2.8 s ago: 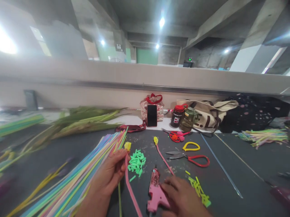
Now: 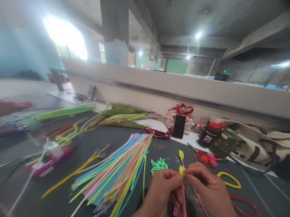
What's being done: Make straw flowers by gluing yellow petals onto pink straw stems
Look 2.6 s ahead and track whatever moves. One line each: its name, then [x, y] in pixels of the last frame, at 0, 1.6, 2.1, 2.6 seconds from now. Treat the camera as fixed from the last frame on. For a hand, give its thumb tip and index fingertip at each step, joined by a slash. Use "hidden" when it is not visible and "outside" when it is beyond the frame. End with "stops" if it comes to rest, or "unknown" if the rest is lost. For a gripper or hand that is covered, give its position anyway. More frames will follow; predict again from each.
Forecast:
pink straw stem with yellow flower head: [183, 191] [181, 181] [184, 183] [180, 183]
right hand: [186, 175]/[185, 180] [186, 180]/[183, 179] [183, 181]/[183, 181] [184, 182]/[180, 174]

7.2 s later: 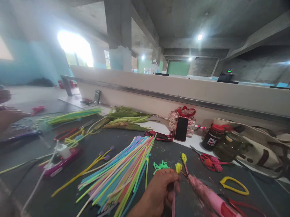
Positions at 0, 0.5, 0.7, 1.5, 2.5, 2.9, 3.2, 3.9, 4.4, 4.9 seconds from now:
pink straw stem with yellow flower head: [175, 192] [175, 192] [174, 192] [170, 204] outside outside outside [180, 216] outside outside
pink hot glue gun: [209, 198] [210, 198] [207, 199] outside stops
left hand: [179, 175]/[180, 183] [178, 176]/[180, 184] [177, 175]/[180, 182] [178, 174]/[179, 178] [185, 183]/[187, 189] [188, 185]/[189, 190] [188, 187]/[189, 192] [189, 188]/[191, 195] [190, 189]/[193, 196] [191, 194]/[194, 199]
right hand: [188, 176]/[182, 180] [189, 177]/[181, 179] [189, 177]/[183, 180] outside outside outside outside outside outside outside

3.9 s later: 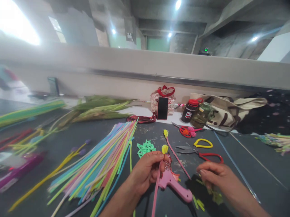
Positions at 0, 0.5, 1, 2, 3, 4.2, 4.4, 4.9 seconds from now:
pink straw stem with yellow flower head: [158, 181] [159, 186] [161, 181] [162, 168] [160, 165] [166, 163] stops
small yellow straw petal: hidden hidden [197, 186] [168, 155] [167, 153] hidden hidden hidden
left hand: [166, 157]/[168, 162] [167, 157]/[169, 161] [168, 160]/[170, 164] [165, 155]/[164, 170] [163, 157]/[163, 170] [168, 160]/[165, 170] stops
right hand: [197, 173]/[197, 176] [204, 198]/[198, 205] [198, 183]/[201, 192] [171, 156]/[171, 161] [171, 156]/[170, 155] [168, 157]/[165, 146] [168, 157]/[165, 146] [172, 150]/[169, 143]

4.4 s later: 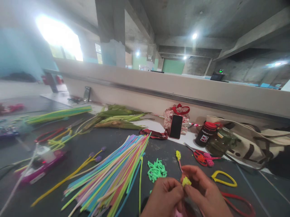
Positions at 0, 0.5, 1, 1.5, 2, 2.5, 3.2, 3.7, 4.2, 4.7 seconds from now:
pink straw stem with yellow flower head: [182, 194] [182, 194] [181, 195] [182, 195] [177, 192] [177, 194] [177, 198] [176, 196] [180, 199] [178, 196]
left hand: [184, 191]/[182, 201] [182, 190]/[183, 201] [182, 191]/[183, 201] [186, 191]/[183, 198] [182, 183]/[181, 195] [181, 184]/[176, 207] [184, 186]/[179, 204] [183, 186]/[184, 200] [188, 194]/[187, 209] [184, 188]/[182, 203]
right hand: [185, 186]/[181, 172] [190, 179]/[186, 169] [185, 184]/[182, 174] [185, 183]/[182, 173] [191, 176]/[187, 172] [187, 188]/[184, 192] [188, 184]/[187, 191] [193, 179]/[190, 180] [190, 197]/[181, 175] [183, 188]/[179, 175]

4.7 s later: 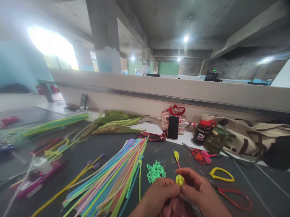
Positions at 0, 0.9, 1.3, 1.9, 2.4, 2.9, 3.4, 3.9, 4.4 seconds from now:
left hand: [180, 186]/[179, 202] [180, 182]/[180, 199] [180, 185]/[181, 196] [178, 186]/[179, 198] [174, 179]/[175, 195] [177, 179]/[177, 197] [177, 178]/[178, 196] [177, 180]/[176, 197] [178, 182]/[175, 200]
right hand: [179, 187]/[176, 175] [179, 190]/[177, 185] [180, 191]/[177, 186] [183, 191]/[176, 184] [183, 185]/[179, 172] [184, 186]/[181, 186] [184, 184]/[181, 187] [183, 184]/[180, 183] [179, 187]/[176, 180]

